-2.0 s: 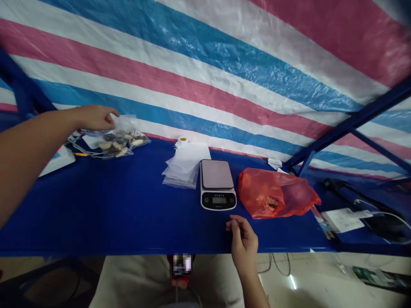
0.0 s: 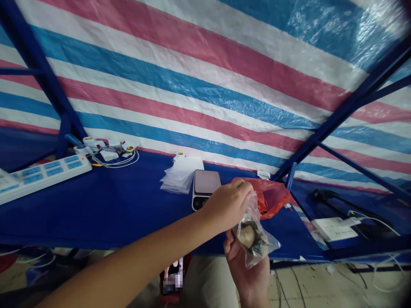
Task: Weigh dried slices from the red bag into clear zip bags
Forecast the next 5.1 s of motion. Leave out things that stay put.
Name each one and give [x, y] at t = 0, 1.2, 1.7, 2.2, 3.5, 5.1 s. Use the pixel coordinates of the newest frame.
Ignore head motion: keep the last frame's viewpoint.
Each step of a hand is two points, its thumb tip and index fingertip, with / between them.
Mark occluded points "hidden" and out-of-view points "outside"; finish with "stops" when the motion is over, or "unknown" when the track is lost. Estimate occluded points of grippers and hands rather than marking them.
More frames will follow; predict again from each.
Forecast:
clear zip bag: [253, 233] [340, 238] [278, 198] hidden [253, 194] [274, 184]
red plastic bag: [270, 196] [270, 196] [248, 198] [247, 198] [249, 207] [248, 201]
left hand: [246, 197]/[251, 199] [271, 213]/[275, 192] [248, 179]/[248, 173] [245, 179]/[248, 169] [243, 190]/[243, 193] [247, 177]/[252, 168]
right hand: [255, 232]/[247, 224] [329, 252]/[320, 238] [273, 209]/[289, 198] unknown

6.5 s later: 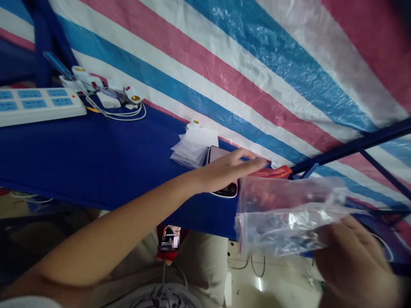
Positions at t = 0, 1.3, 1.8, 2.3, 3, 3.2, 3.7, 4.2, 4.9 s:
clear zip bag: [289, 218] [170, 195] [164, 192] [167, 192] [153, 197] [154, 195] [154, 194] [159, 196] [159, 196]
clear zip bag: hidden [234, 227] [246, 220] [243, 160] stops
left hand: [266, 163]/[262, 162] [158, 185]/[155, 180] [152, 181]/[149, 178] [151, 182]/[149, 179] [139, 188]/[135, 189] [136, 184]/[132, 184] [145, 204]/[157, 180] [134, 191]/[134, 167] [147, 181]/[139, 169]
right hand: [317, 212]/[310, 208] [257, 215]/[266, 211] [274, 212]/[266, 209] [256, 142]/[249, 141] [152, 209]/[170, 180] [161, 206]/[182, 179] [140, 209]/[161, 177] [200, 214]/[205, 193] [230, 210]/[230, 201]

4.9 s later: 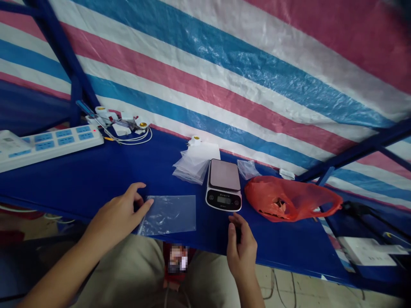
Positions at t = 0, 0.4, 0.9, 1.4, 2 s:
clear zip bag: [168, 215] [171, 215] [177, 206] [203, 145] [203, 153]
left hand: [151, 199]/[145, 187] [156, 204]/[148, 191] [168, 189]/[163, 178] [189, 149]/[187, 145] [185, 149]/[183, 145]
right hand: [233, 226]/[233, 215] [232, 226]/[233, 215] [232, 227]/[233, 215] [233, 226]/[233, 216] [242, 178]/[244, 174]

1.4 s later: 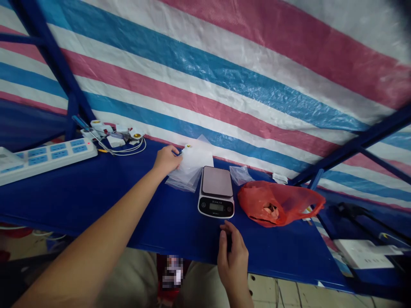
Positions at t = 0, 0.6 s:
right hand: [225, 234]/[224, 223] [232, 184]/[234, 180]

